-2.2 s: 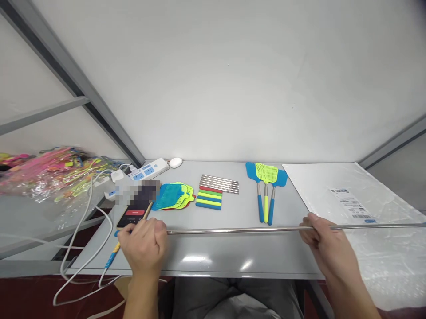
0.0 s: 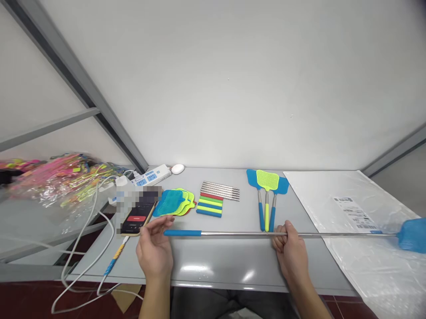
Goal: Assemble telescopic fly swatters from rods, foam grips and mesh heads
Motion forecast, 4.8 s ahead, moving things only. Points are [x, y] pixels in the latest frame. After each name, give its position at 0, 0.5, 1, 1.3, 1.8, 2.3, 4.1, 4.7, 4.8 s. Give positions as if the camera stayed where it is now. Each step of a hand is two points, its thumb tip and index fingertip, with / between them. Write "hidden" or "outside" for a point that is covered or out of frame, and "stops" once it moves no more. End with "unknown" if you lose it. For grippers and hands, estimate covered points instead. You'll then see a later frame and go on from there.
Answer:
blue telescopic fly swatter: [293, 234] [301, 236] [334, 231] [309, 235] [258, 234] [257, 236] [257, 228] [295, 233] [296, 232]
left hand: [144, 226]/[163, 220] [179, 216]/[193, 221] [228, 215]/[232, 226] [205, 222]/[202, 228] [150, 220]/[148, 224] unknown
right hand: [286, 221]/[288, 242] [286, 222]/[290, 244] [283, 221]/[286, 241] [284, 221]/[287, 243] [287, 220]/[293, 240] [316, 223]/[312, 238] [323, 226]/[306, 210] [306, 224]/[287, 210] [309, 224]/[290, 211]

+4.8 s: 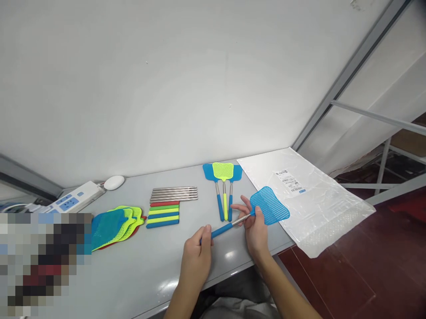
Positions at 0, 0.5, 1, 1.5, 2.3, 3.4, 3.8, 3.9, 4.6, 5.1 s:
blue telescopic fly swatter: [246, 217] [246, 214] [252, 201] [244, 186] [241, 189] stops
telescopic metal rod: [175, 188] [175, 188] [175, 188] [175, 188] [175, 188] [175, 188] [174, 192] [174, 192] [170, 182] [169, 225]
blue foam grip: [163, 224] [163, 224] [163, 224] [163, 224] [163, 224] [163, 224] [163, 224] [163, 224] [160, 234] [159, 245]
left hand: [210, 228]/[210, 247] [219, 230]/[214, 236] [235, 235]/[236, 243] [241, 211]/[237, 210] [234, 209]/[228, 197] [152, 248]/[154, 229] [154, 243]/[155, 227] [154, 242]/[156, 226] [150, 245]/[154, 237] [145, 258]/[151, 255]
right hand: [257, 206]/[242, 198] [253, 206]/[240, 207] [246, 206]/[238, 215] [238, 189]/[240, 203] [239, 193]/[241, 204] [184, 194]/[192, 198] [173, 189]/[178, 190] [173, 190]/[178, 192] [172, 186]/[175, 186] [171, 227]/[175, 224]

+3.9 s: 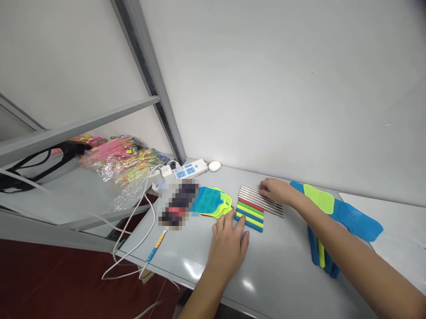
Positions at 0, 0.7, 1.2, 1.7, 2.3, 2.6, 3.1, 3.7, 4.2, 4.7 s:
telescopic metal rod: [260, 191] [265, 182] [254, 222] [284, 224] [291, 257] [293, 261] [303, 265] [304, 276] [289, 266] [279, 265]
neon yellow foam grip: [250, 222] [250, 222] [250, 222] [279, 229] [274, 246] [275, 256] [259, 248] [280, 272] [265, 270] [263, 268]
blue foam grip: [250, 227] [249, 227] [248, 237] [252, 223] stops
left hand: [246, 232]/[247, 218] [242, 232]/[245, 226] [238, 241]/[242, 242] [242, 224]/[247, 226] [272, 250]/[271, 239] [272, 254]/[272, 252] [250, 240]/[253, 243] [268, 251]/[276, 258] [239, 220]/[269, 240] [236, 220]/[264, 249]
right hand: [261, 190]/[264, 193] [269, 188]/[267, 187] [258, 226]/[259, 224] [286, 234]/[285, 232] [300, 266]/[296, 262] [298, 271]/[296, 265] [314, 275]/[305, 272] [298, 278]/[292, 274] [291, 270]/[289, 263] [275, 269]/[282, 275]

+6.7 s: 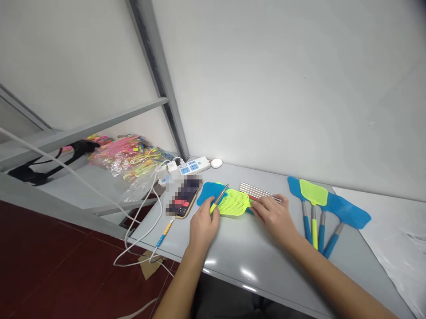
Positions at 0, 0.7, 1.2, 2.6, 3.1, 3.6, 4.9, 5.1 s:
telescopic metal rod: [218, 200] [273, 239] [267, 234] [274, 238] [277, 244] [281, 248] [291, 251] [296, 256]
neon yellow foam grip: [213, 208] [262, 247] [257, 237] [261, 240] [263, 245] [267, 247] [275, 248] [280, 254]
neon yellow mesh swatter head: [233, 203] [362, 270] [321, 275] [328, 246] [339, 255] hidden hidden [370, 267]
left hand: [215, 209]/[214, 198] [271, 244]/[264, 254] [264, 235]/[259, 243] [269, 240]/[266, 250] [272, 245]/[269, 251] [273, 250]/[272, 250] [286, 252]/[275, 256] [292, 258]/[278, 264]
right hand: [256, 207]/[253, 207] [381, 243]/[370, 240] [306, 236]/[292, 227] [311, 241]/[306, 245] [319, 248]/[315, 246] unknown

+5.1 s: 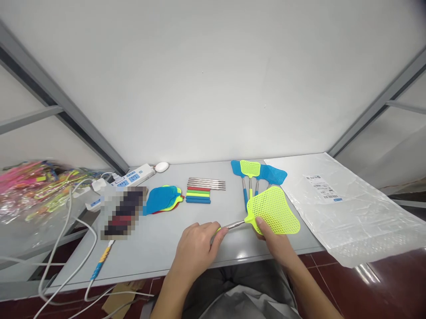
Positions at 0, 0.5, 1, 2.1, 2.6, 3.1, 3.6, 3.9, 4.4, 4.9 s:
telescopic metal rod: [229, 227] [225, 231] [245, 249] [250, 313] [260, 312] [274, 294] outside outside [294, 278] [276, 280]
neon yellow foam grip: [216, 231] hidden hidden outside outside outside outside outside outside outside
neon yellow mesh swatter head: [273, 212] [278, 217] [302, 233] [406, 288] outside hidden hidden hidden outside outside
left hand: [223, 230]/[217, 240] [222, 235]/[214, 240] [240, 259]/[240, 255] outside/[221, 306] outside/[231, 317] [177, 311]/[175, 302] [199, 292]/[196, 317] [123, 314]/outside outside [194, 307]/[216, 277]
right hand: [258, 218]/[256, 214] [258, 223]/[263, 236] [266, 244]/[263, 250] [297, 291]/[298, 304] [286, 301]/outside [383, 263]/[382, 297] [287, 285]/[292, 316] [336, 290]/outside [335, 261]/[330, 288] [305, 254]/[309, 280]

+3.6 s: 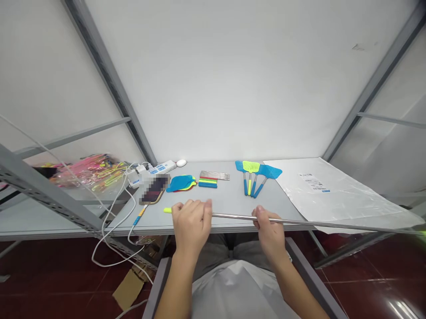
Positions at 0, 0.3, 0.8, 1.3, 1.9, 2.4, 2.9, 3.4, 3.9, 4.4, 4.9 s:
telescopic metal rod: [286, 222] [268, 214] [266, 211] [252, 205] [225, 206] [196, 207] [245, 205] [291, 210] [284, 210] [241, 204] [243, 205]
neon yellow foam grip: [173, 210] [128, 218] [148, 218] [137, 200] [107, 207] [80, 211] [136, 204] [198, 208] [194, 205] [155, 205] [159, 205]
neon yellow mesh swatter head: [418, 236] [411, 223] [402, 208] [379, 215] [380, 206] [341, 198] [376, 207] [405, 216] [406, 218] [364, 203] [356, 205]
left hand: [207, 204]/[204, 220] [168, 208]/[171, 221] [199, 223]/[202, 221] [204, 205]/[217, 202] [168, 202]/[181, 205] [137, 203]/[150, 210] [158, 198]/[167, 200] [215, 204]/[221, 205] [198, 200]/[206, 203] [157, 199]/[162, 202] [168, 200]/[176, 202]
right hand: [258, 207]/[262, 227] [283, 202]/[286, 224] [289, 195]/[288, 215] [273, 196]/[277, 215] [273, 194]/[281, 216] [293, 189]/[299, 209] [323, 194]/[325, 208] [276, 198]/[276, 214] [263, 198]/[264, 214] [280, 193]/[287, 210] [280, 194]/[283, 210]

